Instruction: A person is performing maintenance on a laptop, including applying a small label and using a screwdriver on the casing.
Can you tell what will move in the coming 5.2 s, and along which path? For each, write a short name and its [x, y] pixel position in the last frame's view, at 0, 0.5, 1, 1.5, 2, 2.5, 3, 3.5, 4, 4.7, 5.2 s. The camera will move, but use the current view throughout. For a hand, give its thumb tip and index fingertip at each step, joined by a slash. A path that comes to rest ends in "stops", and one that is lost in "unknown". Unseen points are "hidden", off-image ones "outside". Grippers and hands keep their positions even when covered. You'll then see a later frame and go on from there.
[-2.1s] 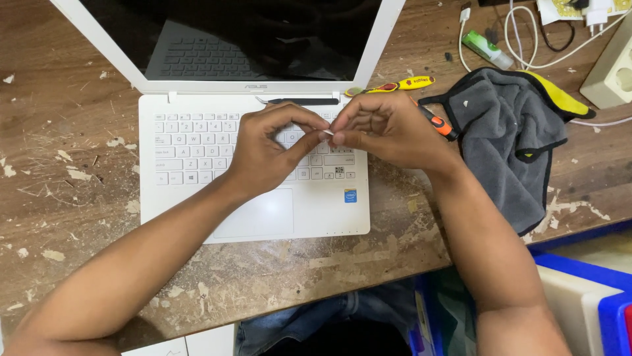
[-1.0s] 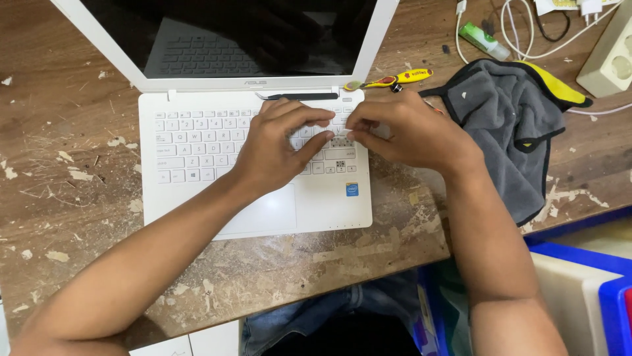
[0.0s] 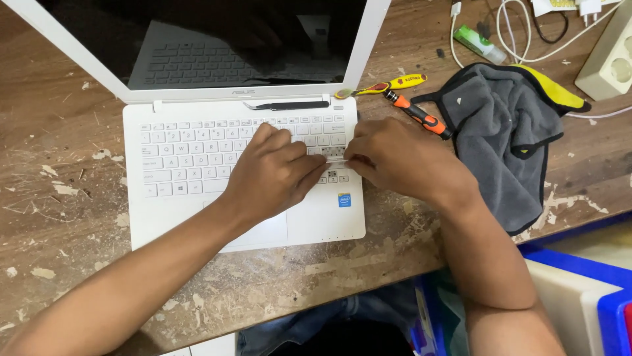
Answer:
left hand: [324, 163]/[319, 163] [325, 156]/[320, 150] [325, 157]/[322, 153] [324, 155]/[321, 157] [322, 156]/[322, 141] [323, 156]/[321, 150] [324, 160]/[318, 160] [324, 167]/[318, 162] [327, 167]/[324, 157] [324, 169]/[316, 161] [323, 169]/[318, 152]
right hand: [353, 160]/[355, 160] [347, 157]/[358, 161] [350, 157]/[360, 161] [359, 155]/[368, 146] [353, 157]/[364, 153] [348, 145]/[347, 140] [348, 149]/[346, 144] [342, 150]/[345, 147] [344, 150]/[350, 142] [343, 149]/[352, 145] [344, 146]/[357, 141]

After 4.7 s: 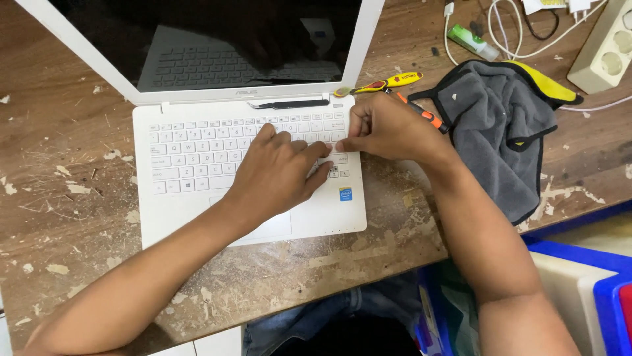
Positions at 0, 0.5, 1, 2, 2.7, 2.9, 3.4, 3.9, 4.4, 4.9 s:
left hand: [326, 163]/[319, 157] [325, 164]/[320, 148] [323, 162]/[320, 153] [318, 155]/[316, 145] [325, 152]/[319, 150] [323, 151]/[321, 148] [322, 156]/[315, 150] [323, 153]/[314, 150] [321, 153]/[317, 149] [317, 146]/[309, 150]

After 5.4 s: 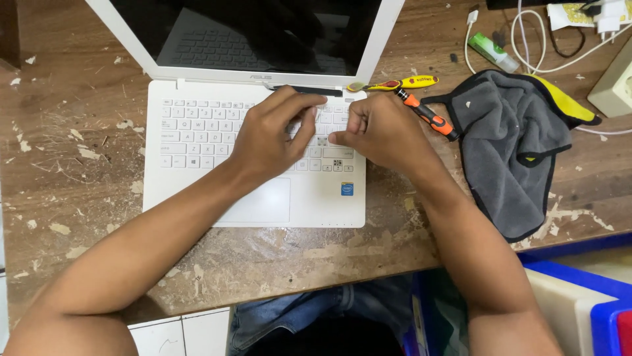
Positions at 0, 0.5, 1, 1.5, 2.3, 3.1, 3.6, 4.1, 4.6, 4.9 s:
small square white keycap: [307, 115] [306, 106] [302, 96] [310, 104] [312, 109] [317, 119] [311, 108] [313, 115] [317, 124] [318, 135]
yellow toothbrush: [393, 84] [388, 83] [390, 90] [365, 132] [365, 125] [357, 120] [362, 98] stops
left hand: [312, 110]/[323, 104] [300, 100]/[317, 94] [308, 101]/[311, 92] [310, 104]/[315, 89] [310, 109]/[319, 98] [321, 135]/[321, 113] [317, 122]/[317, 101] [313, 118]/[319, 79] [312, 126]/[330, 99] [307, 118]/[320, 107]
right hand: [339, 139]/[353, 141] [384, 87]/[400, 93] [374, 91]/[370, 81] [361, 132]/[356, 130] [361, 131]/[367, 128] [349, 123]/[357, 125] [361, 99]/[371, 102] [359, 99]/[361, 98] [322, 126]/[316, 124] [325, 139]/[320, 135]

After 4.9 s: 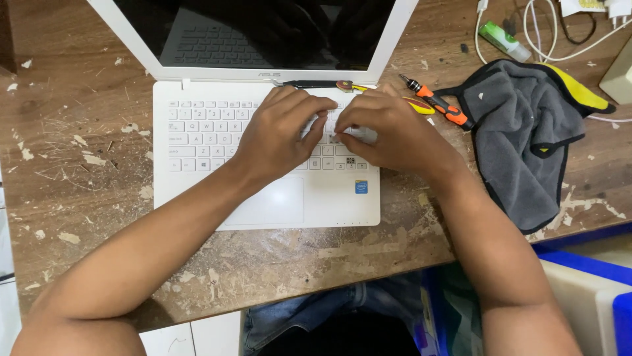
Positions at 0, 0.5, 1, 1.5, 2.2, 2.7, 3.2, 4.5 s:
yellow toothbrush: [385, 96] [385, 96] [385, 96] [385, 96] [385, 96] [385, 96] [385, 96] [374, 106]
left hand: [321, 116]/[336, 105] [320, 115]/[331, 111] [319, 117]/[330, 112] [320, 118]/[331, 113] [315, 151]/[322, 127] [320, 145]/[323, 132] [324, 144]/[320, 138] [324, 141]/[328, 136]
right hand: [340, 137]/[336, 134] [343, 134]/[337, 133] [338, 139]/[334, 134] [339, 141]/[335, 137] [346, 134]/[344, 130] [348, 134]/[346, 130] [349, 133]/[349, 129] [373, 108]/[371, 108]

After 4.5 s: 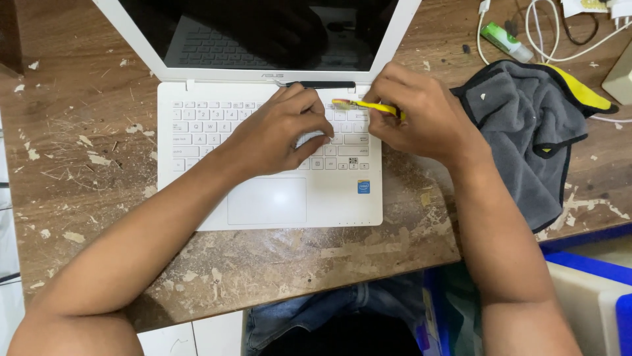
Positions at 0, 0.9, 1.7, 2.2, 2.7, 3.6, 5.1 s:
small square white keycap: [327, 138] [320, 108] [318, 113] [320, 108] [320, 118] [324, 130] [320, 136]
yellow toothbrush: [377, 107] [368, 117] [362, 115] [378, 98] [375, 91] stops
left hand: [328, 142]/[331, 136] [317, 118]/[323, 98] [317, 126]/[321, 105] [323, 118]/[325, 98] [316, 124]/[330, 81] [318, 132]/[335, 84] [309, 108]/[321, 95]
right hand: [376, 109]/[374, 108] [354, 122]/[363, 127] [346, 115]/[353, 122] [364, 99]/[375, 101] [331, 123]/[323, 117] [324, 133]/[320, 126] [320, 135]/[331, 139]

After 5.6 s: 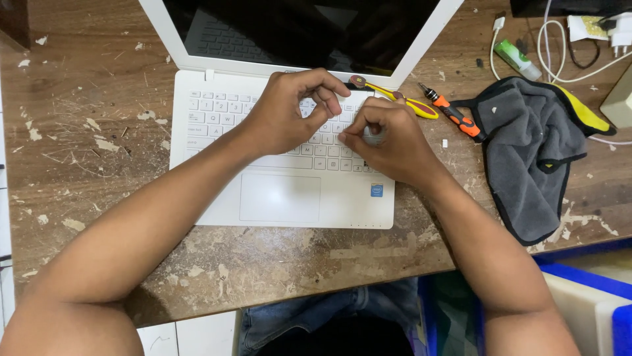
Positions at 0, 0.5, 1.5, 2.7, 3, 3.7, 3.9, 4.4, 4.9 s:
left hand: [322, 107]/[349, 97] [322, 107]/[349, 96] [328, 112]/[351, 103] [339, 154]/[340, 126] [337, 151]/[341, 126] [330, 145]/[331, 138] [329, 145]/[329, 142] [329, 143]/[322, 140] [328, 146]/[320, 142]
right hand: [346, 139]/[347, 136] [345, 140]/[344, 136] [342, 140]/[347, 136] [387, 96]/[388, 85] [389, 93]/[386, 85] [392, 74]/[406, 79] [414, 54]/[426, 61] [415, 41]/[410, 81] [396, 62]/[421, 84]

